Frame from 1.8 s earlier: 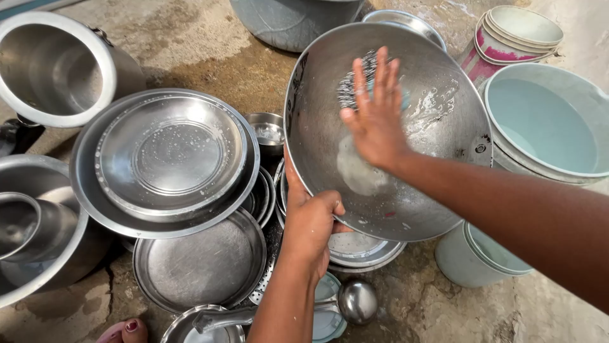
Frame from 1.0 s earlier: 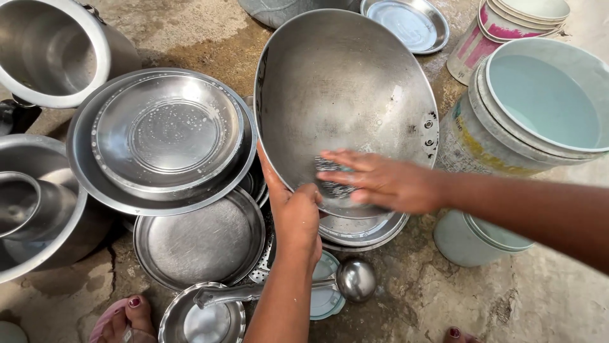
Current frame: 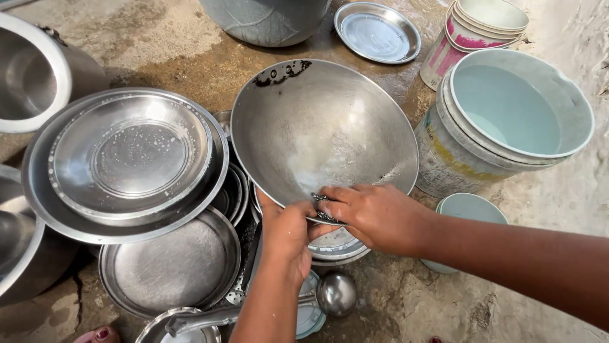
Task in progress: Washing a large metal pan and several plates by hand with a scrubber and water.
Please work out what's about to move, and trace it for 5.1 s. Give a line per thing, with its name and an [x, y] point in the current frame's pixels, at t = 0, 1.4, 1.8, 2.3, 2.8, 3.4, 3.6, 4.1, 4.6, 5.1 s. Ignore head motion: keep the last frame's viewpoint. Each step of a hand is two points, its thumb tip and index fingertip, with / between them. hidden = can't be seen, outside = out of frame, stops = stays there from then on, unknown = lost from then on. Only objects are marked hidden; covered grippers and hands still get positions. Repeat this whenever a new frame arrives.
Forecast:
large round metal pan: [324, 141] [350, 138] [333, 134] [361, 136] [364, 142] [340, 147] [347, 155] [344, 148] [343, 150] [321, 152]
steel wool scrubber with blue cloth: [329, 207] [373, 104] [301, 188] [275, 124] [304, 141] [304, 191] [355, 142] [350, 145] [348, 150] [317, 217]
left hand: [310, 208]/[266, 175] [319, 208]/[293, 162] [303, 213]/[277, 165] [323, 207]/[288, 161] [327, 212]/[284, 160] [308, 221]/[278, 171] [317, 219]/[267, 169] [309, 218]/[269, 172] [309, 219]/[266, 170] [298, 220]/[247, 175]
right hand: [351, 227]/[329, 206] [369, 148]/[341, 121] [313, 218]/[276, 191] [277, 153]/[270, 100] [299, 140]/[293, 114] [313, 194]/[299, 183] [356, 147]/[339, 140] [352, 147]/[329, 143] [378, 132]/[358, 120] [330, 226]/[298, 211]

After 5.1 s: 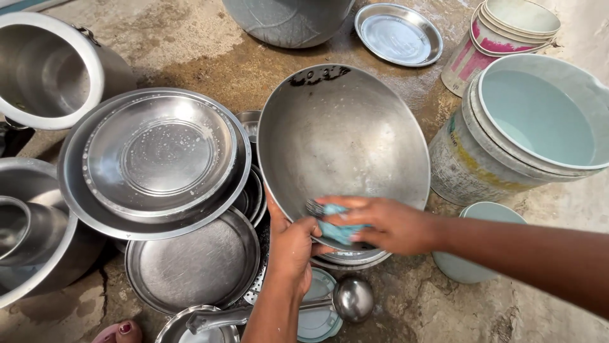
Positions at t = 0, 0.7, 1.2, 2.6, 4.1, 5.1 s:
large round metal pan: [344, 156] [344, 167] [371, 182] [371, 182] [366, 184] [366, 185]
steel wool scrubber with blue cloth: [335, 221] [338, 220] hidden [334, 213] [346, 209] [367, 218]
left hand: [318, 224]/[267, 175] [320, 218]/[273, 172] [330, 190]/[330, 134] [319, 212]/[310, 161] [311, 208]/[305, 156] [311, 208]/[312, 167]
right hand: [348, 231]/[316, 214] [346, 251]/[333, 217] [324, 225]/[334, 199] [335, 230]/[331, 203] [349, 219]/[349, 190] [362, 242]/[356, 212]

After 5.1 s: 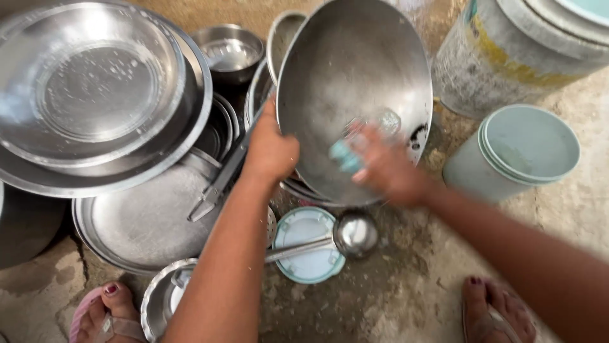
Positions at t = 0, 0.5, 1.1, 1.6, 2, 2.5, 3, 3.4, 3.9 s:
large round metal pan: [354, 101] [345, 98] [356, 103] [346, 96] [345, 107] [351, 106] [345, 95] [335, 100] [335, 101]
steel wool scrubber with blue cloth: [360, 146] [319, 155] [334, 167] [301, 135] [380, 115] [364, 163] [288, 120] [347, 134] [367, 128]
left hand: [288, 139]/[282, 85] [280, 135]/[264, 64] [287, 130]/[274, 60] [290, 125]/[268, 77] [281, 142]/[262, 68] [277, 134]/[269, 64] [278, 120]/[264, 53] [269, 132]/[258, 56] [261, 137]/[254, 59]
right hand: [355, 175]/[346, 141] [329, 174]/[318, 145] [331, 211]/[334, 155] [291, 163]/[298, 134] [378, 144]/[376, 109] [373, 207]/[356, 160] [299, 178]/[298, 144] [331, 157]/[344, 127] [393, 148]/[360, 125]

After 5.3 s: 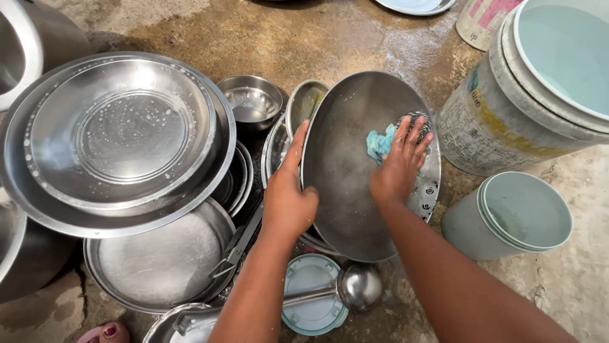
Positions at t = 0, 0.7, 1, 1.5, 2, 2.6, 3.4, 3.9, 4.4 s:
large round metal pan: [370, 166] [378, 174] [388, 179] [441, 217] [448, 212] [372, 189] [383, 173] [394, 166] [383, 170]
steel wool scrubber with blue cloth: [396, 138] [369, 191] [348, 233] [473, 148] outside [391, 99] [443, 112] [459, 158] [375, 108]
left hand: [304, 195]/[302, 121] [312, 190]/[302, 121] [322, 170]/[305, 137] [438, 154]/[376, 128] [453, 72]/[388, 135] [350, 36]/[333, 111] [350, 78]/[338, 135] [350, 84]/[330, 141] [340, 84]/[334, 132]
right hand: [386, 157]/[391, 115] [363, 214]/[370, 175] [333, 267]/[336, 204] [478, 231]/[435, 184] outside [393, 91]/[401, 52] [449, 85]/[448, 73] [469, 124]/[439, 130] [367, 112]/[388, 67]

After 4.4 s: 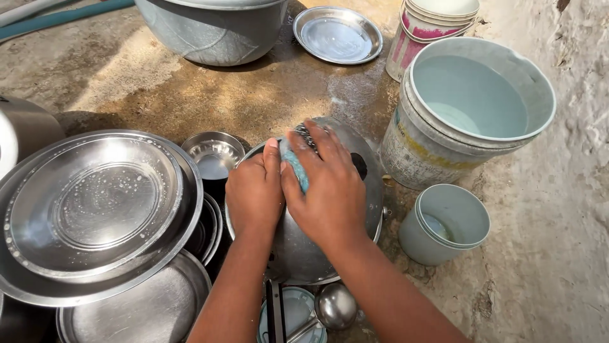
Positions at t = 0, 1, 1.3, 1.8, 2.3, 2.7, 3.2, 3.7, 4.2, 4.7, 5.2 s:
large round metal pan: [319, 198] [323, 200] [321, 195] [312, 192] [318, 199] [319, 192] [312, 195] [301, 197] [308, 201] [313, 192] [309, 161]
steel wool scrubber with blue cloth: [299, 155] [373, 151] [391, 171] [269, 134] [375, 161] [276, 137] [373, 170] [350, 177] [285, 160] [382, 173] [390, 122]
left hand: [273, 140]/[278, 174] [265, 157]/[268, 197] [257, 161]/[260, 195] [256, 158]/[257, 190] [274, 161]/[254, 208] [257, 160]/[261, 195] [262, 159]/[255, 203] [250, 160]/[249, 200] [252, 158]/[253, 199] [255, 169]/[259, 205] [216, 172]/[233, 197]
right hand: [293, 159]/[303, 126] [370, 124]/[356, 126] [390, 141]/[369, 149] [255, 143]/[258, 123] [376, 137]/[368, 145] [262, 138]/[266, 122] [377, 150]/[377, 157] [349, 162]/[349, 147] [271, 162]/[284, 140] [377, 151]/[362, 156] [378, 100]/[371, 107]

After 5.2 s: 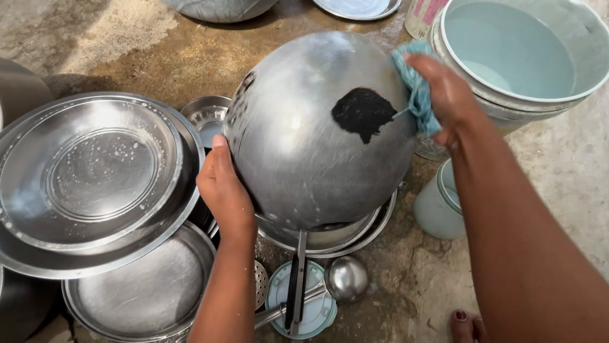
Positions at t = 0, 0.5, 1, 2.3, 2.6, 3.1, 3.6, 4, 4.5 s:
large round metal pan: [322, 131] [338, 156] [327, 175] [349, 187] [357, 184] [345, 187] [364, 178] [359, 177] [354, 181]
steel wool scrubber with blue cloth: [417, 86] [265, 82] [388, 137] [386, 107] [422, 99] [334, 119] [324, 105] [394, 90] [400, 136]
left hand: [216, 140]/[236, 170] [262, 101]/[264, 130] [275, 129]/[253, 179] [307, 115]/[298, 155] [320, 108]/[304, 148] [289, 115]/[291, 163] [315, 120]/[313, 140] [312, 113]/[308, 160] [310, 118]/[296, 164]
right hand: [405, 58]/[395, 68] [256, 110]/[260, 72] [388, 119]/[380, 129] [367, 82]/[366, 84] [404, 73]/[402, 81] [327, 113]/[343, 85] [306, 102]/[324, 74] [381, 92]/[384, 100] [397, 118]/[405, 126]

